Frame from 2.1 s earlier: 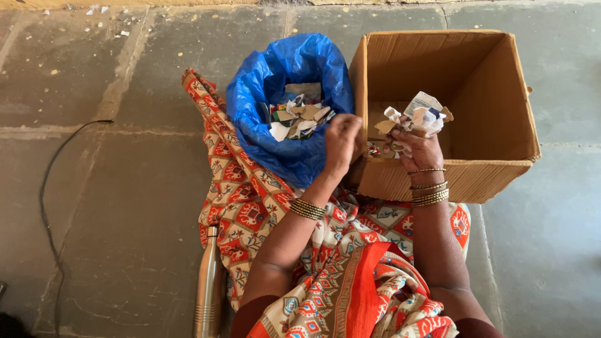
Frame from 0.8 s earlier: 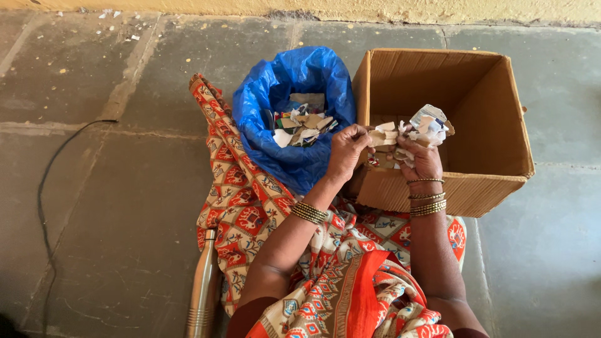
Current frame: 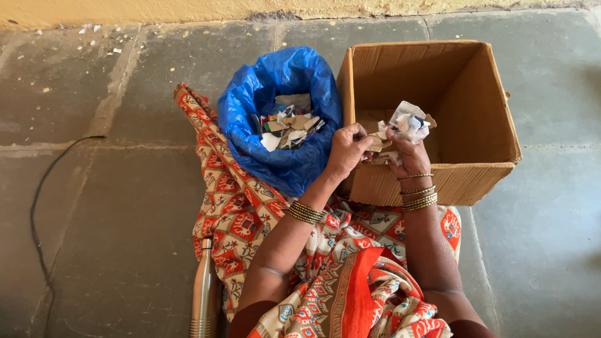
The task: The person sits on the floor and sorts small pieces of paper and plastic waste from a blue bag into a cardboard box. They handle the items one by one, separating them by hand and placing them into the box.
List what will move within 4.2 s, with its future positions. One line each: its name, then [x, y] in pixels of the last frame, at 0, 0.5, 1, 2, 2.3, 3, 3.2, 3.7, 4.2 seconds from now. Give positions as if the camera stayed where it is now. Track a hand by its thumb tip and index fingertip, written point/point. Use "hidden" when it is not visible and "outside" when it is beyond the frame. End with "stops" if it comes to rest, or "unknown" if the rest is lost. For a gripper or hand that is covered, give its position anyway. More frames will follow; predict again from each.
torn brown cardboard scrap: [376, 143] [353, 131] hidden hidden hidden hidden hidden hidden hidden
small brown paper scrap: hidden hidden hidden hidden hidden hidden [374, 138] [373, 138] [359, 129]
left hand: [372, 138]/[370, 141] [347, 129]/[348, 132] [323, 129]/[320, 120] [330, 120]/[337, 117] [366, 135]/[366, 133] [331, 126]/[332, 126] [362, 136]/[356, 133] [364, 135]/[361, 133] [352, 130]/[351, 130]

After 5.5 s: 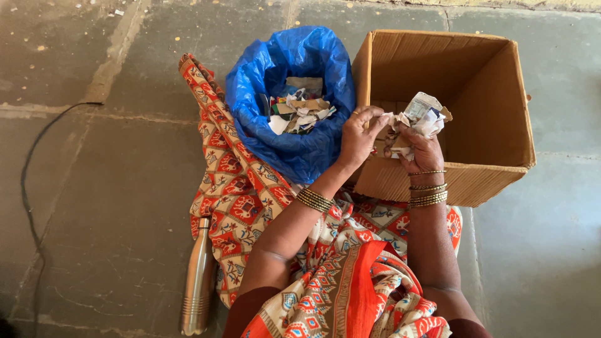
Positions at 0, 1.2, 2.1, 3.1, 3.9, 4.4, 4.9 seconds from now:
white and blue printed carton scrap: [424, 105] [423, 105] [404, 113] [393, 121] [383, 134] [384, 129] [384, 126]
left hand: [388, 117]/[387, 115] [330, 111]/[327, 103] [395, 113]/[405, 101] [379, 114]/[386, 117] [386, 134]/[392, 119] [372, 129]/[370, 113] [378, 134]/[378, 146]
right hand: [406, 129]/[408, 116] [404, 126]/[404, 121] [397, 133]/[396, 122] [402, 126]/[398, 120] [402, 123]/[404, 119] stops

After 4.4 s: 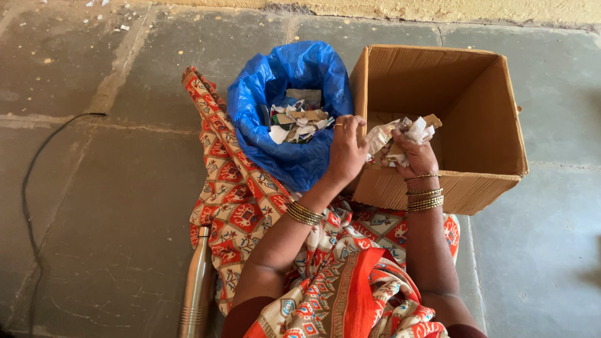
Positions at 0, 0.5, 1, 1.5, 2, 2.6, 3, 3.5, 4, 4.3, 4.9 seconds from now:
bunch of paper and cardboard scraps: [409, 138] [410, 139] [411, 137] [412, 134] [412, 134] [433, 142] [390, 156] [365, 162] [366, 167] [369, 167] [405, 163]
white and blue printed carton scrap: [378, 138] [379, 135] [372, 139] [322, 108] hidden hidden hidden hidden hidden hidden hidden
crumpled white paper scrap: hidden hidden hidden hidden hidden [444, 135] [394, 149] [365, 159] [343, 149] [332, 140] [299, 124]
left hand: [367, 138]/[365, 122] [374, 143]/[373, 154] [369, 135]/[372, 133] [324, 121]/[321, 106] [376, 134]/[369, 130] [357, 127]/[353, 129] [333, 130]/[328, 126] [359, 156]/[356, 154] [335, 144]/[337, 141] [321, 137]/[325, 137] [363, 169]/[358, 177]
right hand: [397, 133]/[399, 127] [395, 135]/[399, 128] [385, 144]/[388, 133] [392, 139]/[395, 125] [403, 129]/[398, 125] [421, 137]/[419, 131] [376, 163]/[370, 158] [350, 177]/[344, 163] [348, 173]/[343, 170] [351, 177]/[347, 172] [399, 153]/[395, 147]

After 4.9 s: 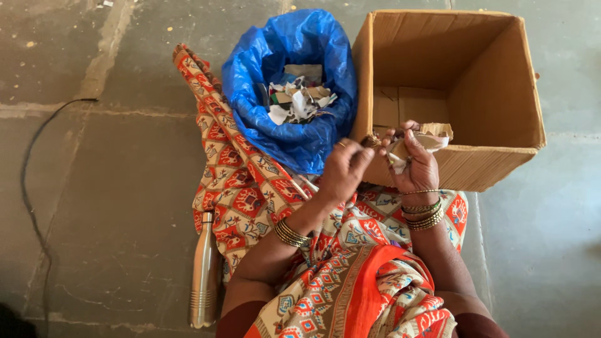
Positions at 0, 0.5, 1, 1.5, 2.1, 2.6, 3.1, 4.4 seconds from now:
bunch of paper and cardboard scraps: [418, 144] [413, 146] [417, 148] [377, 153] [375, 156] [379, 155] [380, 157] [381, 171]
red and white carton scrap: [402, 150] [396, 151] [401, 153] [382, 158] [358, 163] [360, 170] [355, 159] hidden
corrugated cardboard scrap: [436, 131] [428, 133] [434, 136] [374, 148] [379, 147] [382, 146] [385, 148] [385, 164]
left hand: [372, 151]/[366, 159] [390, 161]/[389, 152] [347, 132]/[352, 131] [375, 161]/[367, 144] [354, 150]/[361, 144] [352, 149]/[358, 142] [354, 152]/[352, 148] [362, 154]/[361, 146]
right hand: [412, 133]/[407, 126] [402, 136]/[396, 132] [412, 135]/[406, 131] [364, 167]/[357, 148] [358, 171]/[348, 156] [368, 165]/[355, 153] [364, 159]/[360, 149] [364, 190]/[360, 175]

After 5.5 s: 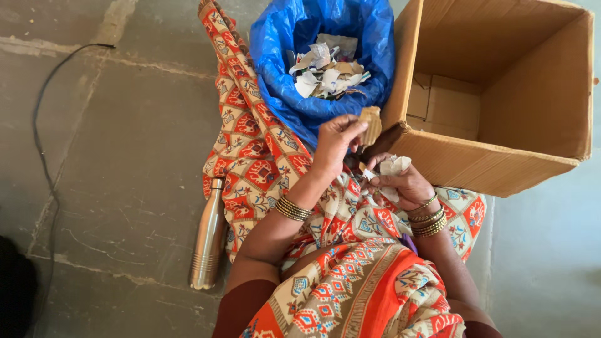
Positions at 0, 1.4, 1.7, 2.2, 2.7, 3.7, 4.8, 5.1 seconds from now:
bunch of paper and cardboard scraps: [391, 169] [401, 165] [402, 166] [401, 166] [400, 164] [401, 162] [390, 172] [411, 170]
corrugated cardboard scrap: [369, 125] [322, 81] [322, 81] [322, 81] hidden hidden hidden hidden
small tan cardboard scrap: hidden [375, 162] [375, 162] [374, 158] [347, 108] hidden hidden hidden
white paper strip: hidden [394, 187] [396, 190] [394, 181] [390, 178] [376, 147] hidden hidden
left hand: [365, 124]/[367, 124] [362, 142]/[364, 142] [341, 107]/[325, 88] [367, 154]/[368, 152] [344, 107]/[341, 97] [359, 139]/[361, 139] [386, 163]/[390, 162] [386, 172]/[392, 174]
right hand: [373, 181]/[369, 167] [385, 173]/[386, 154] [385, 174]/[385, 156] [412, 149]/[390, 150] [408, 147]/[387, 149] [421, 143]/[386, 142] [409, 163]/[373, 164] [403, 173]/[396, 162]

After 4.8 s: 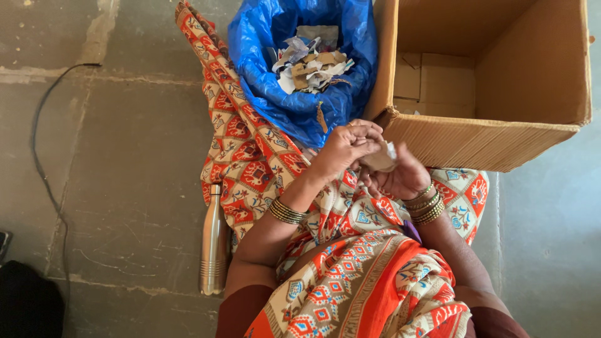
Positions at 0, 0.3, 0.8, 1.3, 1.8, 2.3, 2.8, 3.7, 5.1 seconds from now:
brown cardboard box: [482, 77] [482, 77] [482, 77] [482, 77] [482, 77] [482, 77] [482, 77] [482, 77] [492, 59]
bunch of paper and cardboard scraps: [383, 155] [405, 151] [411, 151] [387, 161] [358, 124] hidden hidden hidden hidden
pink paper scrap: hidden [385, 165] [374, 131] hidden hidden hidden hidden hidden hidden
left hand: [378, 146]/[382, 145] [376, 156]/[383, 157] [369, 144]/[375, 140] [384, 164]/[379, 148] [350, 122]/[350, 122] [333, 117]/[337, 109] [345, 172]/[348, 171] [358, 187]/[357, 177] [384, 171]/[392, 153]
right hand: [401, 144]/[364, 149] [395, 154]/[388, 144] [402, 161]/[404, 140] [383, 171]/[372, 161] [411, 162]/[406, 162] [362, 183]/[349, 168] [334, 163]/[336, 155] [355, 189]/[358, 181] [427, 165]/[441, 152]

